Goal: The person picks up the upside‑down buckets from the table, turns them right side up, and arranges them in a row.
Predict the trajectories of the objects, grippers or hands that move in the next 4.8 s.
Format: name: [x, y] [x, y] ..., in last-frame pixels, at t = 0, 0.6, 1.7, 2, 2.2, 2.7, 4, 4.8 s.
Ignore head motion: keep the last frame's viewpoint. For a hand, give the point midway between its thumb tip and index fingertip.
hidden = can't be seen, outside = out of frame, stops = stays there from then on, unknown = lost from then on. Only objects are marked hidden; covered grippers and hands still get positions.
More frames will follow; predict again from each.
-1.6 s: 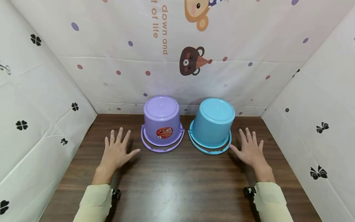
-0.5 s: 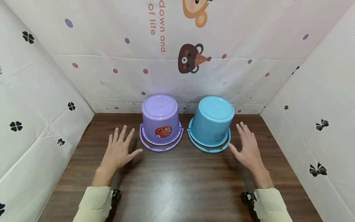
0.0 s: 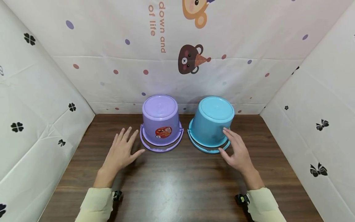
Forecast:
right hand: [223, 141] [206, 143] [184, 141] [183, 140] [181, 140] stops

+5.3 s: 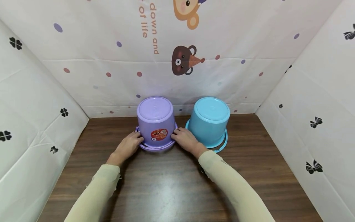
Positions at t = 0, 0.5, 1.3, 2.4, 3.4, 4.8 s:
left hand: [141, 142] [140, 142] [138, 144] [136, 147] [135, 147] [136, 136]
right hand: [175, 138] [175, 138] [175, 138] [177, 141] [179, 144] [183, 140]

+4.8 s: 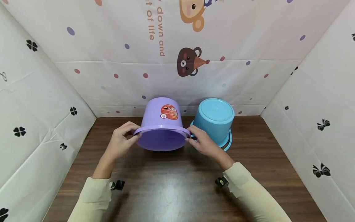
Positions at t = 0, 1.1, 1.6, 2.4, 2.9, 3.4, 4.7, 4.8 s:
purple plastic bucket: [161, 125] [161, 131] [161, 132] [159, 126] stops
left hand: [141, 134] [141, 126] [141, 119] [141, 108] [141, 109] [141, 107] [139, 107] [138, 107]
right hand: [186, 138] [186, 133] [186, 125] [182, 113] [181, 110] [180, 110] [183, 112] [184, 113]

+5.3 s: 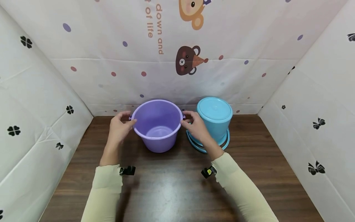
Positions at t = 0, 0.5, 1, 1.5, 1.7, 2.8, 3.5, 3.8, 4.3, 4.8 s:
left hand: [133, 116] [133, 118] [134, 115] [135, 112] [134, 112] [133, 105] [172, 122] [188, 135] [194, 145] [191, 143]
right hand: [183, 117] [181, 118] [180, 114] [180, 113] [180, 112] [198, 114] [233, 127] [241, 131] [237, 137] [232, 138]

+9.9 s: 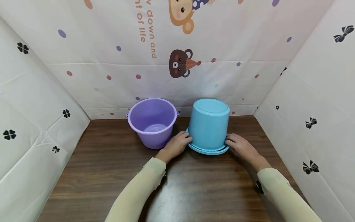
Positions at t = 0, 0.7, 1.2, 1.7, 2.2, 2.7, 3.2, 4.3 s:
blue plastic bucket: [209, 126] [211, 126] [212, 127] [212, 125] [214, 121] [213, 125] [214, 129] [218, 128]
left hand: [190, 141] [190, 142] [190, 142] [190, 141] [193, 141] [194, 139] [196, 134] [198, 119]
right hand: [228, 145] [232, 146] [235, 148] [239, 147] [243, 142] [243, 138] [244, 133] [241, 114]

